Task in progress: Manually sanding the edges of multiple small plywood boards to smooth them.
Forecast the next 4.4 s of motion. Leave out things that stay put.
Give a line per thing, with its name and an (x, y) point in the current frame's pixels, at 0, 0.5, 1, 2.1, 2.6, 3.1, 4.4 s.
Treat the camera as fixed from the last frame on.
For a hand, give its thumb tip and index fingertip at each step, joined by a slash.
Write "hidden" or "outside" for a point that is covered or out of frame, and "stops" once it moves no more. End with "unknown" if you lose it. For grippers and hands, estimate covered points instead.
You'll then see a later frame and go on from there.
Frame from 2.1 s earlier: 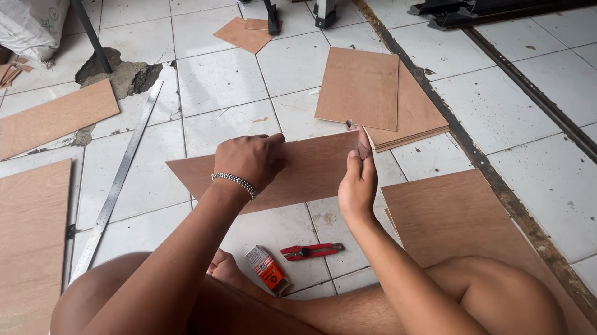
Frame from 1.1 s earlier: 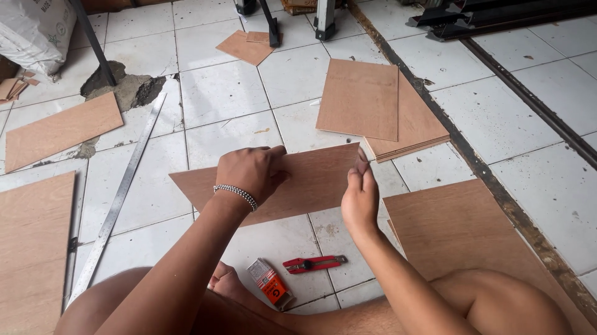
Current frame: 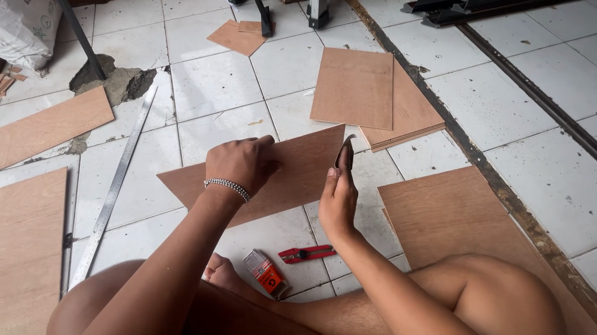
piece of sandpaper: (342, 154) (344, 168) (340, 171) (343, 148) (344, 165) (344, 166) (347, 173)
right hand: (333, 168)/(346, 143) (336, 173)/(341, 159) (333, 182)/(342, 161) (332, 164)/(340, 138) (341, 173)/(339, 163) (343, 173)/(336, 162) (341, 186)/(342, 175)

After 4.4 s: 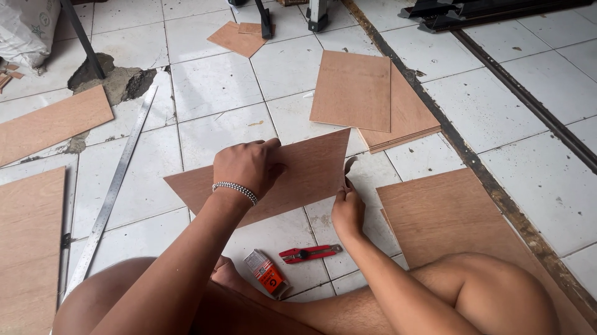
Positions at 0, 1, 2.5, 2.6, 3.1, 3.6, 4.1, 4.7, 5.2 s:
small plywood board: (274, 184) (271, 187) (254, 169) (253, 169) (250, 168) (247, 170) (247, 177) (247, 173) (246, 170)
piece of sandpaper: (347, 175) (345, 175) (314, 170) (318, 143) (317, 156) (314, 185) (318, 167) (319, 177) (317, 186)
left hand: (275, 171)/(270, 155) (275, 171)/(268, 154) (289, 134)/(280, 111) (291, 134)/(280, 112) (295, 132)/(285, 112) (295, 136)/(284, 115) (298, 145)/(286, 124) (295, 140)/(284, 120) (293, 137)/(284, 117)
right hand: (342, 188)/(343, 177) (344, 191)/(344, 186) (311, 188)/(310, 159) (312, 165)/(315, 127) (311, 174)/(318, 137) (314, 199)/(310, 175) (318, 185)/(318, 152) (310, 182)/(316, 163) (304, 191)/(312, 174)

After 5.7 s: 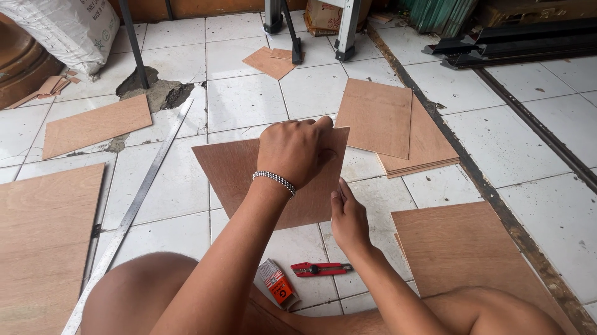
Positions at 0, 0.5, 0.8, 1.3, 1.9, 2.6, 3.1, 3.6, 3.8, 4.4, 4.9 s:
piece of sandpaper: (340, 191) (341, 172) (338, 189) (339, 170) (346, 124) (340, 190) (337, 191) (337, 197) (340, 187) (337, 194) (337, 195)
left hand: (319, 153)/(312, 135) (322, 154)/(314, 137) (322, 152)/(312, 134) (321, 144)/(310, 132) (323, 153)/(309, 139) (320, 153)/(311, 136) (322, 155)/(313, 138) (325, 161)/(315, 144) (325, 159)/(316, 142) (323, 159)/(314, 141) (319, 166)/(325, 123)
right hand: (325, 197)/(333, 181) (337, 177)/(341, 159) (334, 196)/(337, 179) (333, 181)/(341, 155) (334, 154)/(344, 121) (329, 202)/(339, 183) (333, 205)/(334, 190) (337, 203)/(335, 183) (337, 201)/(337, 179) (334, 207)/(336, 182) (336, 208)/(333, 186)

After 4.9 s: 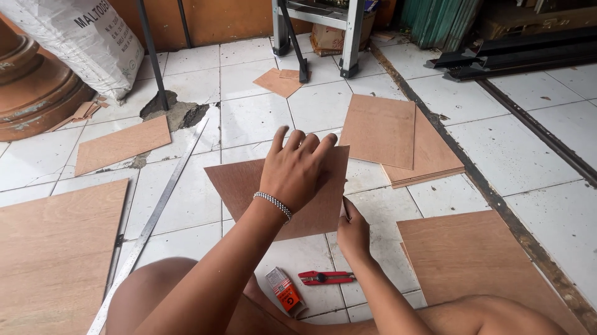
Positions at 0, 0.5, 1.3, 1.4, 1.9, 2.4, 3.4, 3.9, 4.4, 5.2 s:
small plywood board: (283, 195) (293, 175) (272, 198) (271, 200) (271, 201) stops
piece of sandpaper: (345, 207) (349, 206) (349, 178) (350, 178) (345, 208) (349, 197) (348, 197) (348, 190) (350, 181) (350, 171)
left hand: (326, 177)/(330, 138) (282, 151)/(258, 146) (316, 186)/(307, 173) (316, 186)/(308, 173) (314, 187)/(307, 175) (314, 188)/(308, 176) (314, 190)/(308, 178) (314, 190)/(308, 178) (315, 190)/(308, 179) (318, 193)/(309, 183)
right hand: (345, 219)/(342, 198) (352, 217)/(353, 193) (344, 200)/(349, 172) (346, 201)/(349, 172) (339, 214)/(348, 192) (345, 213)/(353, 184) (338, 214)/(347, 194) (340, 208)/(347, 183) (342, 203)/(348, 179) (346, 191)/(352, 165)

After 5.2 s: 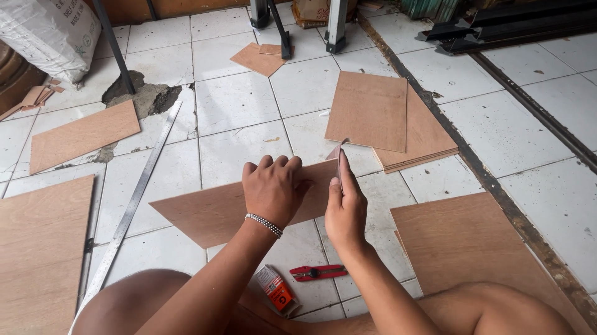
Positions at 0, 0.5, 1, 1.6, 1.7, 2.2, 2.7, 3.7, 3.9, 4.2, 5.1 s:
piece of sandpaper: (338, 160) (338, 171) (335, 187) (341, 161) (340, 161) (336, 179) (337, 181) (337, 184) (338, 180) (341, 173) (335, 202)
right hand: (333, 183)/(339, 154) (332, 192)/(336, 165) (330, 206)/(335, 182) (334, 188)/(339, 160) (332, 193)/(338, 164) (333, 201)/(336, 175) (332, 204)/(336, 179) (330, 209)/(334, 183) (332, 205)/(337, 182) (337, 198)/(340, 175) (328, 219)/(330, 197)

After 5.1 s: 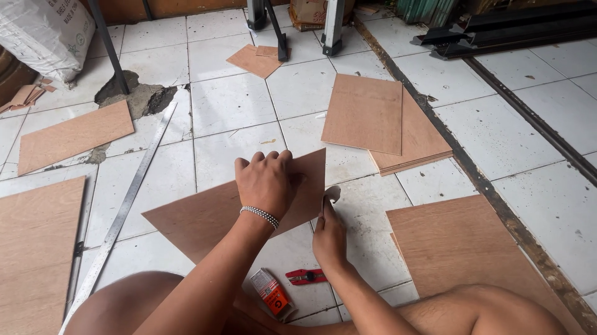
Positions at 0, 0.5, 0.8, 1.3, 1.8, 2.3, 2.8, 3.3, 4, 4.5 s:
small plywood board: (244, 205) (244, 207) (244, 207) (248, 197) (257, 189) (279, 178) (279, 160) (276, 171) stops
piece of sandpaper: (329, 197) (323, 184) (327, 181) (333, 182) (332, 205) (366, 153) (345, 180) (335, 197) (350, 107) (348, 127)
left hand: (297, 178)/(286, 166) (294, 176)/(284, 167) (296, 176)/(285, 166) (300, 177)/(290, 165) (304, 181)/(295, 168) (294, 159)/(257, 113) (278, 132)/(248, 115) (289, 150)/(263, 133) stops
right hand: (322, 214)/(325, 192) (321, 211)/(319, 183) (323, 205)/(324, 176) (330, 203)/(330, 177) (332, 209)/(327, 194) (371, 170)/(367, 155) (343, 194)/(342, 179) (332, 199)/(334, 180) (342, 139)/(347, 108) (340, 156)/(346, 125)

